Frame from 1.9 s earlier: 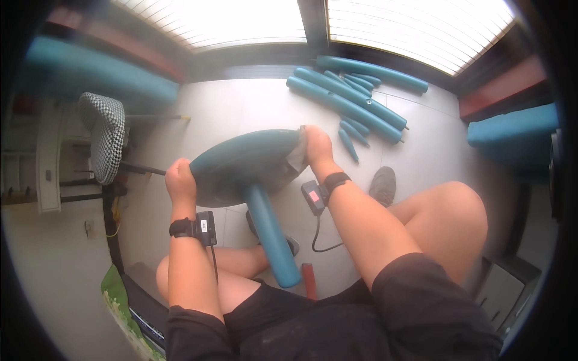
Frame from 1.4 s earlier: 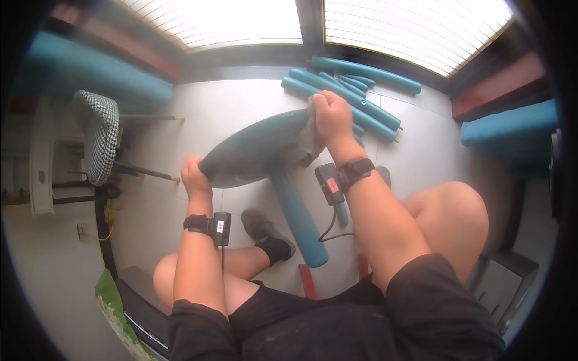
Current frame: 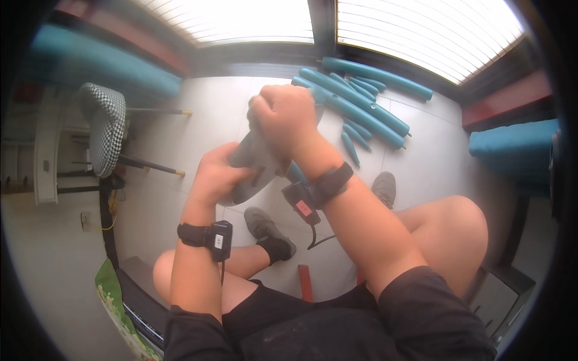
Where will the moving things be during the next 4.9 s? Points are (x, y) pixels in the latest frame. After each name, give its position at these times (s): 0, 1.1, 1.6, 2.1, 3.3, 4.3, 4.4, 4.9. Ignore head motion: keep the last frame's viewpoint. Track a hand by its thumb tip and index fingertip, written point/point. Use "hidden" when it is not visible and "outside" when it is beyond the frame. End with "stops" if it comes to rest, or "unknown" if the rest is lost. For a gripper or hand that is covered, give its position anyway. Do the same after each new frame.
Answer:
teal round stand base with pole: (267, 152) (270, 154) (311, 189) (302, 174) (286, 182) (279, 185) (274, 187) (283, 181)
gray cleaning cloth: (260, 149) (327, 132) (310, 160) hidden (334, 179) (267, 176) (280, 163) (332, 166)
left hand: (253, 170)/(252, 154) (223, 175)/(228, 155) (267, 146)/(273, 159) (244, 135)/(248, 151) (220, 150)/(222, 164) (223, 150)/(224, 161) (214, 154)/(215, 165) (212, 152)/(212, 165)
right hand: (257, 101)/(265, 110) (337, 99)/(330, 107) (314, 125)/(319, 133) (255, 138)/(267, 140) (354, 151)/(342, 156) (261, 133)/(273, 138) (283, 123)/(289, 131) (342, 140)/(333, 146)

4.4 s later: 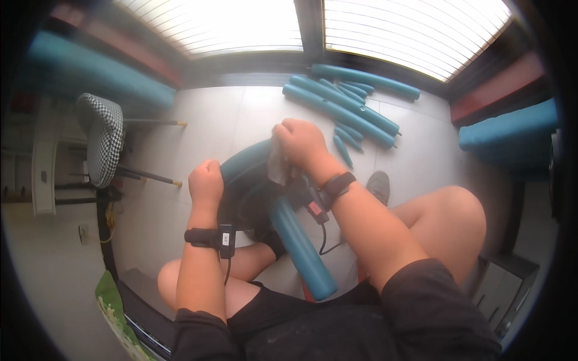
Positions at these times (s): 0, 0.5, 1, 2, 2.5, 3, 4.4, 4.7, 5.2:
teal round stand base with pole: (273, 190) (281, 185) (300, 160) (279, 167) (275, 176) (270, 177) (287, 191) (278, 184) (282, 180)
gray cleaning cloth: (278, 166) (328, 169) (288, 158) (331, 148) (292, 164) (250, 184) (280, 177) (313, 167) (329, 177)
left hand: (214, 160)/(214, 171) (212, 158)/(211, 171) (219, 144)/(234, 162) (204, 150)/(213, 170) (202, 156)/(210, 168) (204, 158)/(209, 173) (245, 141)/(244, 155) (230, 143)/(230, 155) (233, 141)/(230, 152)
right hand: (280, 128)/(285, 136) (336, 143)/(328, 150) (284, 113)/(293, 121) (346, 122)/(337, 128) (293, 122)/(296, 131) (241, 144)/(254, 145) (276, 140)/(288, 143) (328, 139)/(326, 147) (348, 160)/(338, 164)

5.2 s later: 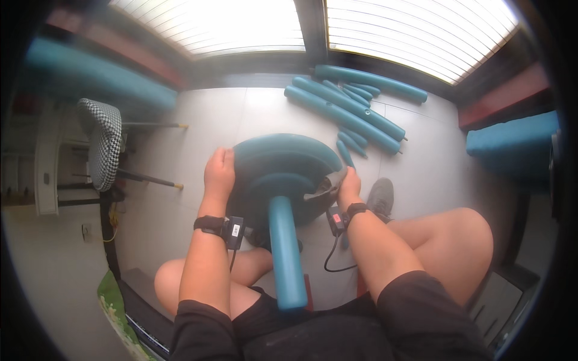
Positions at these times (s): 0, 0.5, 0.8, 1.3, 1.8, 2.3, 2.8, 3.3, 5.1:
teal round stand base with pole: (281, 186) (285, 188) (289, 189) (295, 194) (295, 187) (294, 187) (284, 194) (273, 195) (275, 198)
gray cleaning cloth: (331, 182) (307, 168) (308, 170) (319, 165) (315, 160) (311, 157) (280, 167) (270, 175) (275, 179)
left hand: (230, 148)/(228, 158) (249, 150)/(239, 153) (262, 171)/(246, 151) (290, 296)/(279, 264) (270, 258)/(251, 244) (243, 233)/(226, 231) (193, 232)/(197, 241) (229, 240)/(225, 225) (260, 242)/(252, 228)
right hand: (350, 165)/(340, 168) (303, 129)/(307, 134) (309, 130)/(314, 137) (332, 137)/(333, 143) (328, 131)/(330, 137) (323, 128)/(327, 134) (286, 132)/(291, 134) (267, 151)/(279, 148) (276, 148)/(288, 149)

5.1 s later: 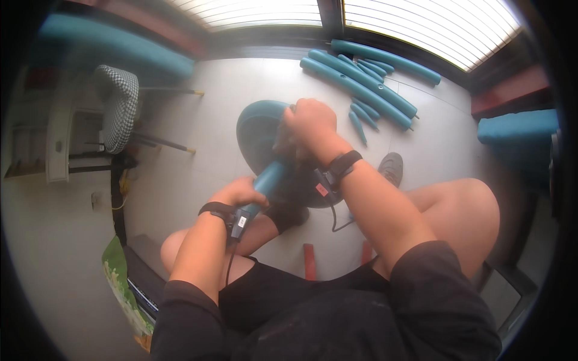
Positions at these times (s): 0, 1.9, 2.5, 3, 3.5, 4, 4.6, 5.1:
teal round stand base with pole: (284, 161) (182, 187) (212, 77) (252, 79) (251, 91) (209, 157) (254, 167) (297, 169)
gray cleaning cloth: (285, 141) hidden (325, 157) (325, 157) (325, 157) hidden hidden hidden
left hand: (266, 204)/(260, 191) (257, 235)/(277, 196) (270, 187)/(277, 149) (288, 155)/(261, 136) (294, 167)/(279, 142) (242, 239)/(277, 194) (258, 191)/(272, 150) (292, 191)/(299, 161)
right hand: (288, 110)/(300, 113) outside outside (268, 24)/(313, 71) (264, 112)/(300, 78) (335, 336)/(361, 222) (318, 156)/(318, 147) (325, 163)/(325, 163)

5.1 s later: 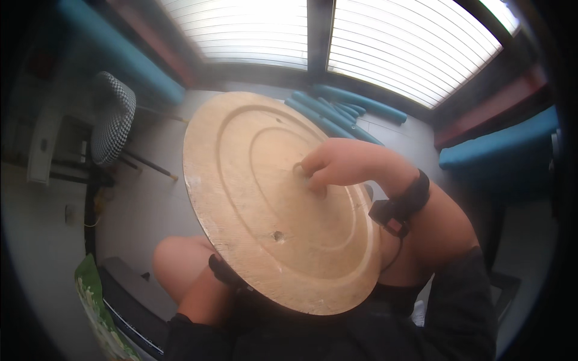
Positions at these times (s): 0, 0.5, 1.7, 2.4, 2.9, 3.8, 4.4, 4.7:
teal round stand base with pole: (287, 191) (287, 191) (238, 163) (230, 185) (270, 153) (277, 209) (262, 201) (258, 197)
left hand: (285, 209)/(287, 186) (287, 204)/(278, 184) (248, 214)/(264, 193) (243, 211)/(262, 194) (252, 190)/(272, 181) (151, 191)/(174, 163) (223, 168)/(229, 170) (224, 177)/(231, 180)
right hand: (315, 184)/(314, 184) (312, 174)/(317, 179) (278, 220)/(268, 196) (400, 139)/(341, 154) (331, 88)/(326, 103) (334, 152)/(331, 161) (312, 193)/(302, 200) (306, 197)/(297, 204)

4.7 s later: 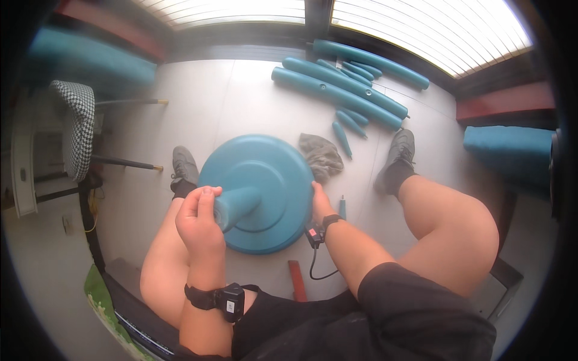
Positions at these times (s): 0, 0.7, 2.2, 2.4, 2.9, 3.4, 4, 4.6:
teal round stand base with pole: (255, 193) (252, 191) (273, 149) (270, 149) (281, 153) (280, 141) (280, 162) (279, 158)
gray cleaning cloth: (322, 156) (322, 156) (288, 133) (303, 149) (296, 189) (298, 110) (288, 225) (308, 165)
left hand: (205, 189)/(214, 189) (226, 183)/(233, 184) (256, 152)/(256, 153) (254, 154)/(253, 156) (256, 148)/(255, 150) (258, 154)/(256, 152) (265, 149)/(259, 138) (248, 177)/(259, 159)
right hand: (313, 180)/(302, 187) (311, 187)/(319, 186) (295, 141)/(286, 126) (290, 167)/(278, 148) (303, 195)/(287, 183) (302, 120)/(299, 100) (294, 221)/(286, 207) (313, 158)/(312, 144)

